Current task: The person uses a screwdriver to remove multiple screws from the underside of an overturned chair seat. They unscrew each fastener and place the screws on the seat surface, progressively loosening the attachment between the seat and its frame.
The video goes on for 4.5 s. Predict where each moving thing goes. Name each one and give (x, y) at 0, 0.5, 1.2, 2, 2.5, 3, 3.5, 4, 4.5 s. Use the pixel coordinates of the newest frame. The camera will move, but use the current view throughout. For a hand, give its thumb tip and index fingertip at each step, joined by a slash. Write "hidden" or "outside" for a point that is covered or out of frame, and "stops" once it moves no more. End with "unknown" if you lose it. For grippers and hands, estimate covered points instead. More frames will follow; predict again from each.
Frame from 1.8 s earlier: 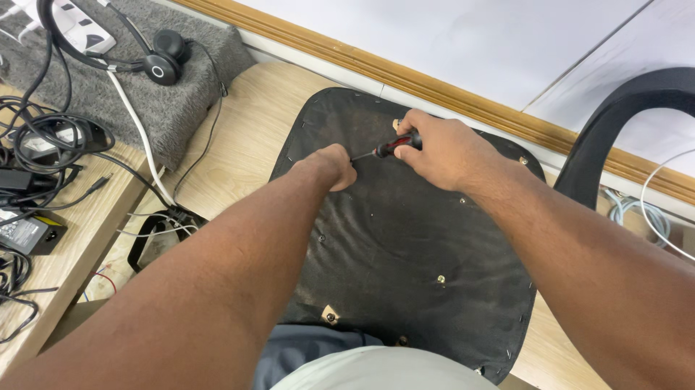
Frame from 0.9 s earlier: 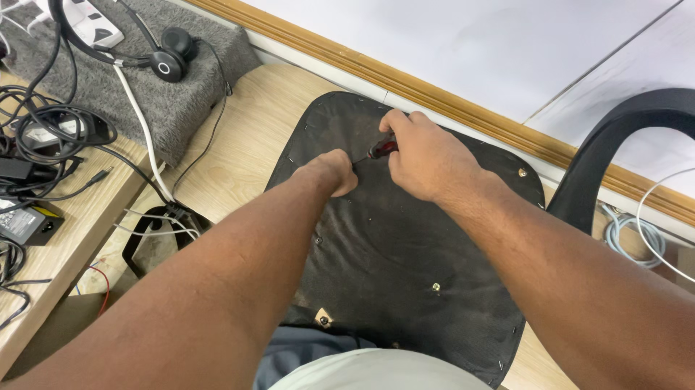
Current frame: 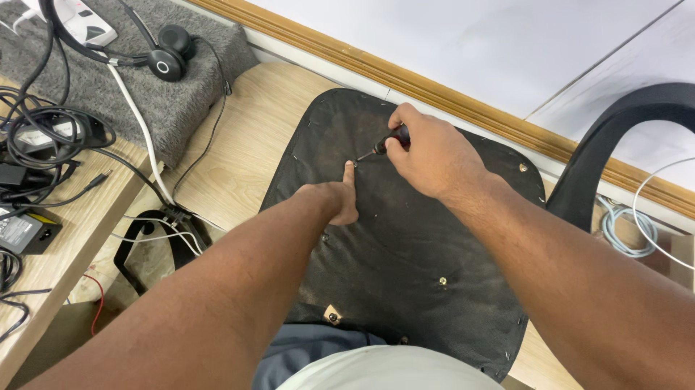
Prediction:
red and black screwdriver: (386, 145) (380, 144) (384, 150) (385, 151) (381, 145) (374, 142) (370, 136) (369, 132) (377, 143)
right hand: (389, 143)/(396, 128) (384, 148)/(388, 134) (388, 160)/(391, 142) (396, 151)/(401, 139) (385, 124)/(404, 138) (383, 144)/(382, 137) (369, 129)/(369, 120) (368, 136)/(372, 102) (383, 121)/(411, 115)

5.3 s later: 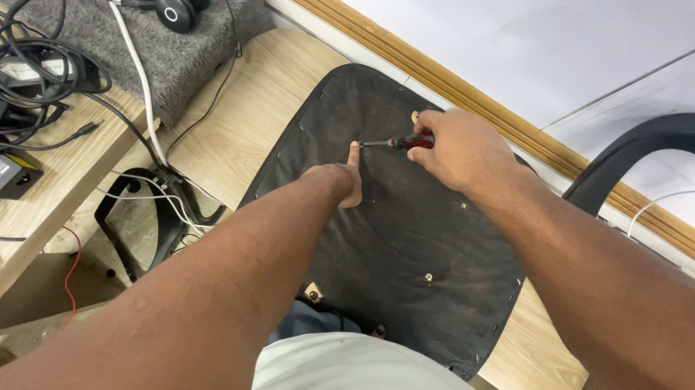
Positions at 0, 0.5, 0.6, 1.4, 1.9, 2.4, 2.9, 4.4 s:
red and black screwdriver: (404, 142) (449, 134) (457, 140) (459, 166) (458, 166) (455, 163) stops
left hand: (330, 195)/(350, 144) (347, 199)/(354, 133) (344, 199)/(352, 132) (353, 175)/(348, 145) (351, 171)/(354, 136) (362, 178)/(352, 132) (355, 180)/(370, 173) (383, 178)/(356, 130)
right hand: (409, 153)/(419, 131) (443, 132)/(464, 125) (446, 138)/(470, 127) (463, 178)/(470, 169) (459, 173)/(468, 171) (456, 172)/(466, 173) (455, 171)/(465, 169) (454, 167)/(465, 175)

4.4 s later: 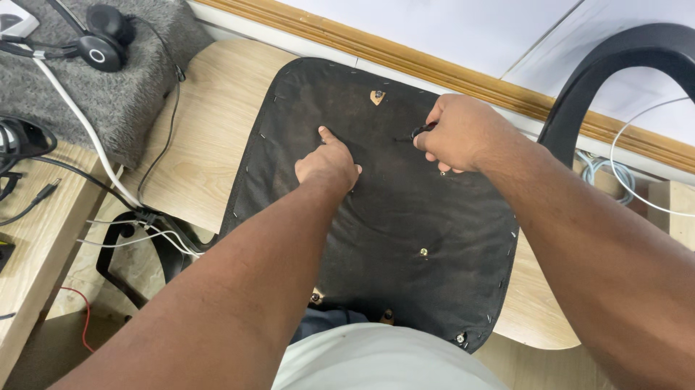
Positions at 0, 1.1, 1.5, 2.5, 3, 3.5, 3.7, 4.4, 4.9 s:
left hand: (356, 169)/(317, 128) (354, 177)/(344, 163) (321, 141)/(321, 130) (331, 137)/(306, 128) (328, 142)/(329, 138) (322, 148)/(314, 139) (324, 151)/(325, 138) (325, 156)/(316, 133) (326, 159)/(312, 141)

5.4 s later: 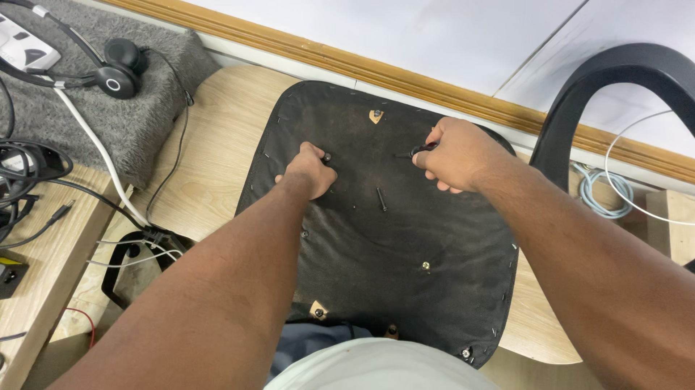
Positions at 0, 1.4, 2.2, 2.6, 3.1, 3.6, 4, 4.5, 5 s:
red and black screwdriver: (420, 152) (424, 152) (374, 146) (367, 128) (363, 134) (360, 130) (361, 127) (357, 123) (365, 124)
left hand: (330, 178)/(319, 156) (332, 174)/(326, 152) (337, 172)/(331, 155) (339, 166)/(330, 154) (343, 154)/(342, 149) (344, 155)/(340, 156) (342, 156)/(339, 151) (343, 159)/(335, 144) (342, 165)/(331, 145)
right hand: (418, 160)/(430, 155) (422, 161)/(435, 151) (379, 150)/(390, 138) (369, 133)/(382, 117) (363, 145)/(375, 131) (360, 140)/(366, 124) (361, 137)/(370, 123) (354, 124)/(371, 108) (370, 119)/(391, 115)

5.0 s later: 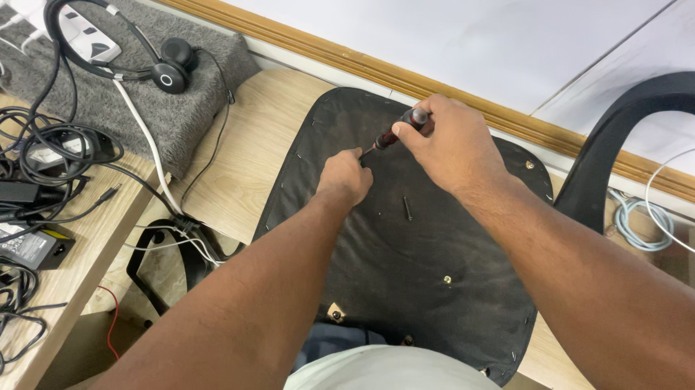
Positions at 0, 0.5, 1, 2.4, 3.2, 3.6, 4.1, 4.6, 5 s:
red and black screwdriver: (392, 133) (390, 134) (397, 147) (391, 152) (447, 159) (443, 167) (442, 170) stops
left hand: (365, 172)/(356, 151) (367, 173)/(356, 151) (361, 201)/(352, 156) (366, 210)/(347, 154) (356, 190)/(347, 158) (354, 172)/(351, 162) (348, 162)/(344, 154) (352, 161)/(341, 163) (354, 164)/(342, 155)
right hand: (398, 129)/(419, 126) (397, 137)/(408, 117) (412, 138)/(426, 140) (406, 143)/(413, 149) (450, 154)/(458, 138) (444, 169)/(448, 160) (449, 175)/(455, 164) (438, 174)/(445, 163) (441, 171)/(449, 163)

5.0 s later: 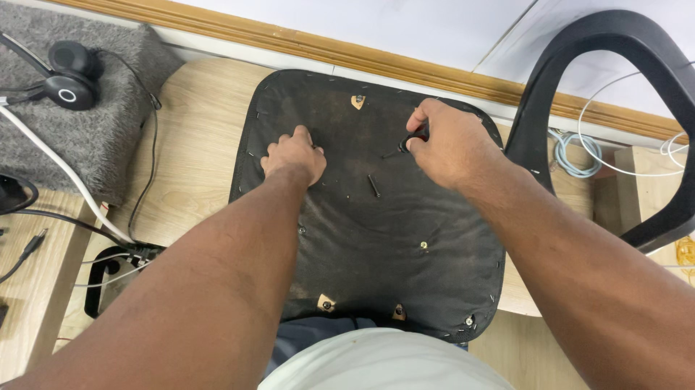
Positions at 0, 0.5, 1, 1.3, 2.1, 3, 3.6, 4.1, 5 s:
dark metal screw: (319, 149) (310, 135) (312, 146) (312, 146) (312, 147) (309, 146) (308, 144) (310, 145) (310, 155)
left hand: (320, 150)/(306, 142) (309, 135)/(296, 144) (314, 157)/(309, 142) (321, 144)/(306, 150) (307, 153)/(298, 152) (318, 155)/(309, 150) (318, 152)/(301, 145) (320, 154)/(307, 147) (320, 153)/(316, 156)
right hand: (412, 144)/(418, 134) (415, 141)/(421, 130) (414, 138)/(421, 126) (414, 139)/(423, 127) (412, 140)/(421, 127) (411, 140)/(419, 126) (409, 139)/(418, 123) (412, 139)/(422, 124) (417, 138)/(428, 124)

